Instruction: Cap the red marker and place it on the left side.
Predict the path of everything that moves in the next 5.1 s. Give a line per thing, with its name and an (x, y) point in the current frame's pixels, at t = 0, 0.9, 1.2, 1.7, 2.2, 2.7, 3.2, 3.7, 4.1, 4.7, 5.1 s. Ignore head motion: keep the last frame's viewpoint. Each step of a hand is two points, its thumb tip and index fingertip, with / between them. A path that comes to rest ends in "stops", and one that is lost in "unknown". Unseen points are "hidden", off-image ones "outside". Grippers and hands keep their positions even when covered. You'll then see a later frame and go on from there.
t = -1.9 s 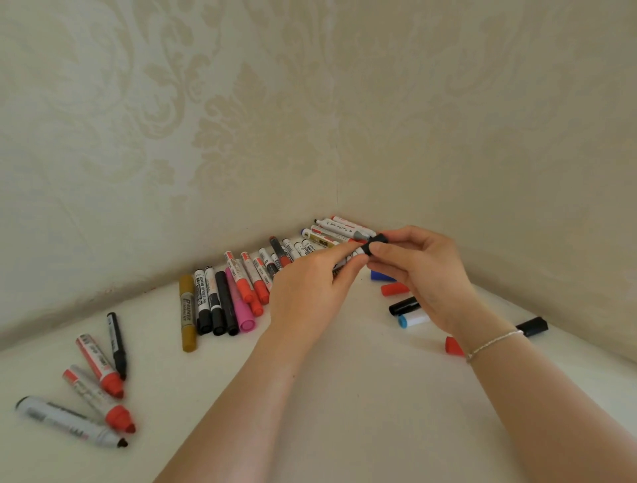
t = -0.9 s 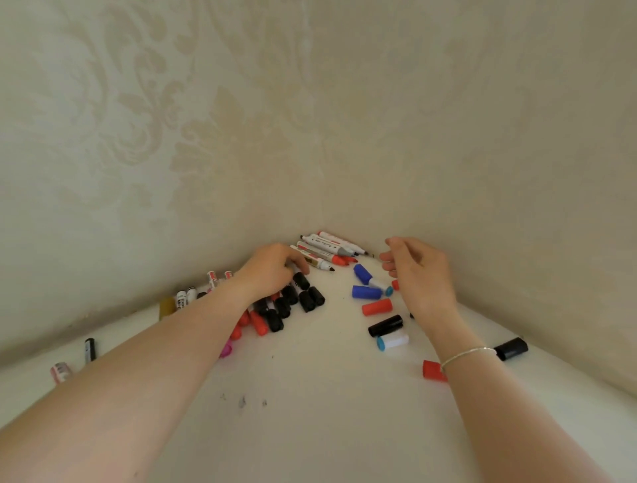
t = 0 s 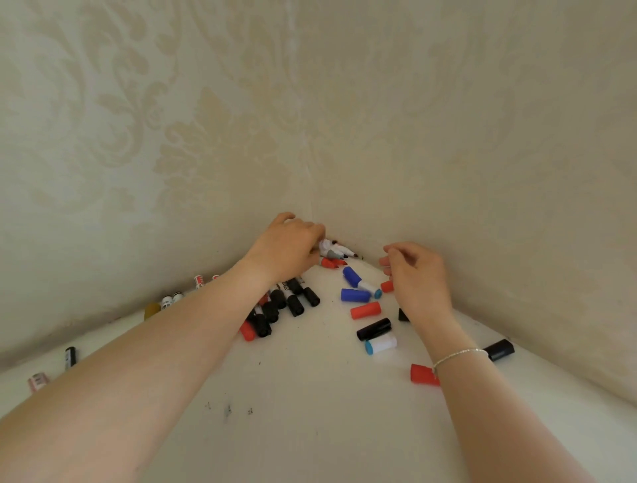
blue marker with gold label: (324, 247) (286, 255) (298, 275) (306, 286) (309, 282) (311, 279) (243, 212) (259, 249) (276, 256) stops
blue cap: (355, 295) (355, 285) (373, 254) (349, 267) (342, 268) (337, 266) (268, 215) (269, 262) (279, 262) stops
white dual-tip marker: (315, 248) (315, 248) (315, 248) (315, 248) (315, 248) (315, 248) (315, 248) (315, 248) (315, 248) (321, 253) (333, 218)
black cap: (403, 315) (403, 315) (403, 315) (403, 315) (403, 315) (403, 315) (403, 315) (403, 315) (403, 315) (405, 311) (407, 301)
left hand: (318, 243)/(320, 239) (288, 250)/(305, 244) (319, 257)/(323, 257) (336, 268)/(335, 266) (338, 269)/(338, 252) (341, 269)/(339, 250) (278, 238)/(285, 222) (266, 274)/(292, 271) (291, 243)/(307, 240) (312, 246)/(324, 242) (336, 222)/(342, 210)
right hand: (396, 249)/(382, 244) (350, 281)/(344, 277) (377, 246)/(365, 243) (347, 252)/(364, 253) (362, 251)/(358, 257) (358, 250)/(356, 258) (359, 256)/(354, 251) (348, 264)/(352, 260) (371, 250)/(357, 253) (415, 322)/(412, 308) (408, 315)/(409, 306)

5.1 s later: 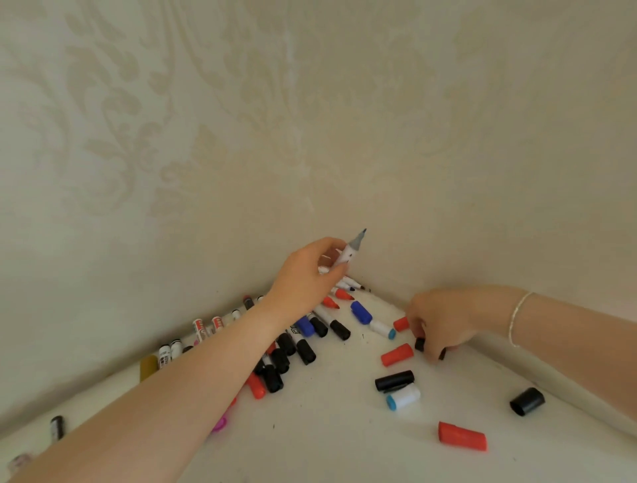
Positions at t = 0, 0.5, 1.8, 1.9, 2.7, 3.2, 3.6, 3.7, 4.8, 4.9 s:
white dual-tip marker: (343, 258) (338, 308) (349, 350) (344, 350) (345, 333) (317, 290) (331, 287) (328, 284) (323, 267) (323, 278)
white cap with light blue end: (403, 397) (403, 397) (403, 397) (403, 397) (402, 398) (393, 305) (368, 302) (364, 299) (346, 298) (338, 314)
black cap: (429, 348) (435, 357) (447, 374) stops
black cap: (527, 401) (527, 401) (469, 368) (456, 354) (443, 353) (436, 352) stops
left hand: (346, 260)/(351, 247) (342, 288)/(357, 285) (359, 322)/(367, 315) (354, 321)/(361, 313) (343, 305)/(355, 309) (307, 276)/(313, 273) (320, 273)/(328, 271) (318, 270)/(326, 267) (319, 244)/(322, 236) (321, 250)/(325, 245)
right hand: (427, 358)/(426, 345) (436, 357)/(424, 354) (465, 376)/(464, 364) (453, 359)/(449, 352) (406, 409)/(393, 393) (389, 313)/(395, 299) (367, 312)/(368, 296) (364, 313)/(361, 297) (367, 277)/(365, 286) (372, 305)/(373, 303)

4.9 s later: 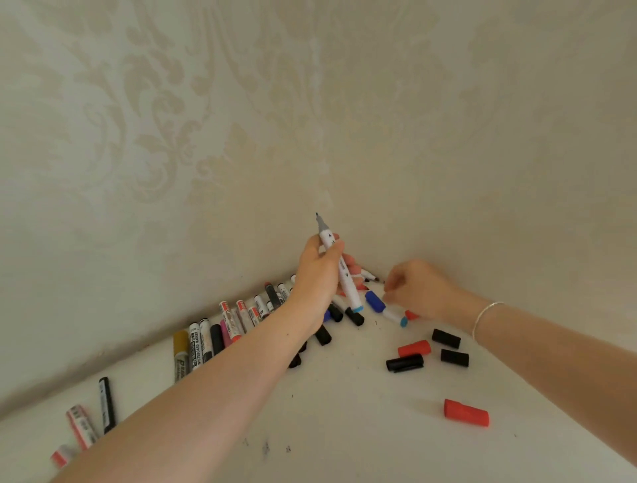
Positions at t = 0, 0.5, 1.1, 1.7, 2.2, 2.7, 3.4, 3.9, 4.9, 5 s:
white dual-tip marker: (340, 265) (344, 273) (351, 272) (354, 270) (350, 264) (288, 298) (302, 308) stops
white cap with light blue end: (353, 299) hidden hidden hidden hidden (286, 323) (312, 319) stops
white cap with light blue end: (395, 317) (393, 226) (382, 237) (374, 249) (367, 251) (320, 265) (274, 280) (274, 280) hidden hidden
blue cap: (374, 302) (374, 302) (374, 302) (374, 302) (374, 302) (374, 301) (383, 276) (388, 282) (382, 280) (384, 277)
left hand: (340, 239)/(343, 235) (359, 261)/(368, 273) (367, 263)/(374, 276) (373, 259)/(383, 270) (367, 253)/(369, 256) (298, 275)/(293, 270) (330, 268)/(338, 267) (314, 251)/(326, 235) (336, 272)/(350, 268) (336, 272)/(353, 266)
right hand: (385, 294)/(386, 292) (389, 224)/(382, 227) (381, 231)/(375, 239) (368, 233)/(369, 258) (365, 235)/(381, 252) (370, 297)/(377, 292) (387, 276)/(384, 275) (396, 280)/(396, 280) (383, 281)/(383, 275) (383, 278)/(381, 272)

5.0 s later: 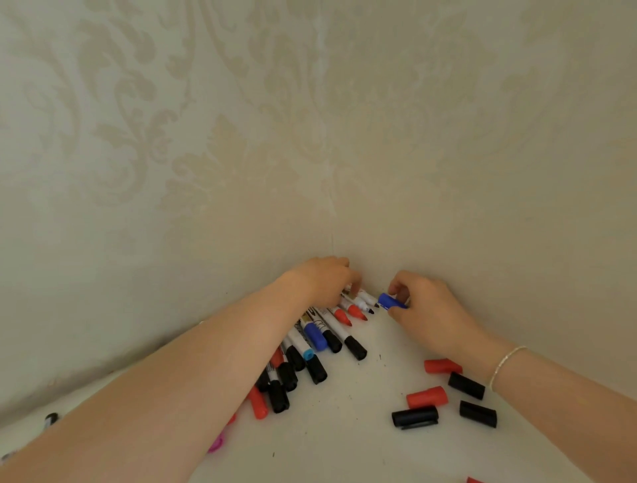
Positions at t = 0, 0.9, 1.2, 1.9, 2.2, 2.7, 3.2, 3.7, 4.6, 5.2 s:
white marker with blue tip: (356, 301) (338, 245) (313, 268) (309, 284) (320, 263) (294, 275) (245, 335) hidden hidden (243, 311)
blue cap: (391, 302) (403, 241) (376, 221) (349, 242) (346, 234) (328, 259) (257, 359) stops
white marker with red neck: (338, 313) (338, 313) (338, 313) (338, 313) (338, 313) (338, 313) (338, 313) (331, 311) (335, 260) (335, 270)
red cap: (427, 397) (427, 397) (427, 397) (427, 397) (427, 397) (427, 397) (425, 399) (407, 367) (392, 222) (366, 247)
left hand: (336, 290)/(356, 284) (348, 228)/(358, 236) (330, 250)/(353, 263) (340, 250)/(357, 262) (341, 234)/(358, 238) (323, 267)/(329, 264) (241, 336)/(274, 331) (307, 298)/(337, 290) (350, 253)/(364, 249) (353, 256)/(364, 261)
right hand: (391, 302)/(389, 295) (401, 244)/(392, 235) (388, 214)/(372, 210) (354, 219)/(336, 232) (357, 205)/(336, 222) (354, 237)/(343, 253) (438, 408)/(406, 397) (414, 373)/(404, 366) (398, 217)/(407, 207) (373, 240)/(366, 229)

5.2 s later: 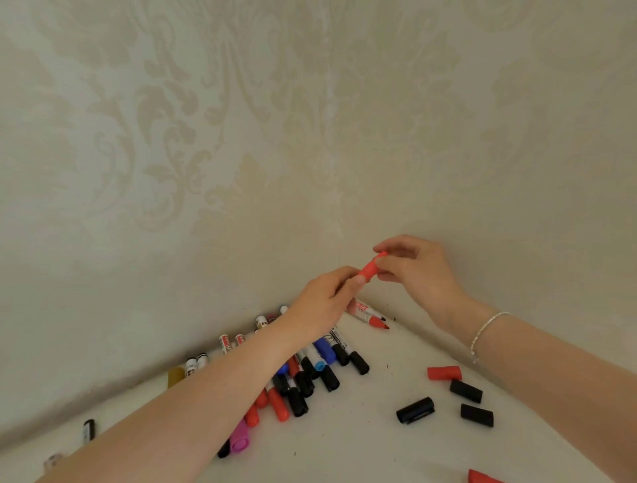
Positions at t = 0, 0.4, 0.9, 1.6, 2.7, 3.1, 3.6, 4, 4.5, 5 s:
white marker with red neck: (350, 286) (345, 290) (345, 299) (304, 332) (317, 340) stops
red cap: (373, 266) (365, 280) (361, 292) (317, 351) (331, 359) stops
white marker with red neck: (364, 316) (364, 316) (364, 316) (364, 316) (367, 319) (350, 265) (352, 284) (358, 286) (352, 284) (348, 288)
red cap: (444, 373) (444, 373) (444, 373) (444, 373) (405, 298) (404, 259) (386, 258) (374, 268) (374, 270) (366, 278)
left hand: (362, 274)/(371, 279) (367, 286)/(365, 289) (367, 299)/(356, 298) (301, 326)/(318, 339) (370, 319)/(373, 312) (353, 255)/(361, 255) (356, 273)/(370, 281) (368, 279)/(379, 290) (372, 278)/(376, 291) (367, 285)/(371, 277)
right hand: (379, 260)/(373, 251) (367, 275)/(361, 276) (360, 290)/(357, 289) (427, 362)/(410, 360) (399, 297)/(398, 301) (413, 248)/(403, 248) (394, 244)/(385, 246) (380, 251)/(373, 251) (372, 244)/(390, 287) (370, 260)/(389, 283)

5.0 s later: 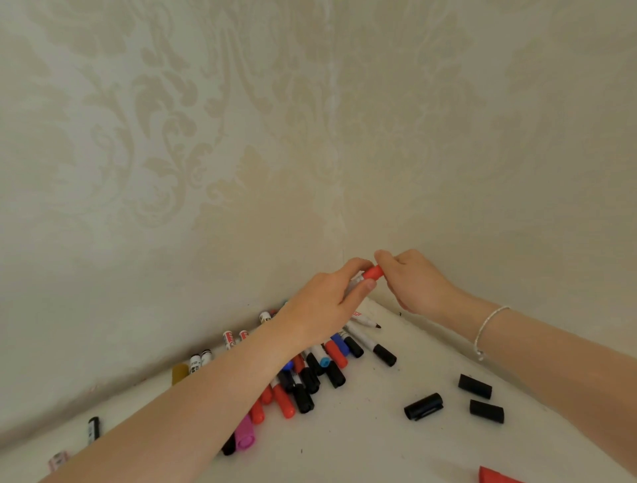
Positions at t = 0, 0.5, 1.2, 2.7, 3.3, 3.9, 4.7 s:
white marker with red neck: (353, 283) (308, 306) (286, 316) (286, 316) hidden hidden hidden
red cap: (373, 273) (334, 318) (310, 358) (310, 358) hidden hidden hidden
white marker with red lettering: (363, 319) (363, 319) (364, 315) (536, 405) hidden hidden hidden
long red cap: (499, 476) (499, 476) (499, 476) (481, 440) (346, 344) (348, 382) (360, 341)
left hand: (374, 280)/(377, 272) (315, 310)/(333, 309) (354, 302)/(370, 291) (507, 451)/(493, 433) (352, 338)/(363, 344) (373, 372)/(390, 383) (384, 324)/(394, 340)
right hand: (376, 254)/(395, 278) (377, 299)/(398, 325) (398, 306)/(400, 315) (435, 325)/(423, 324) (387, 372)/(378, 380) (377, 394)/(391, 374) (409, 309)/(388, 344)

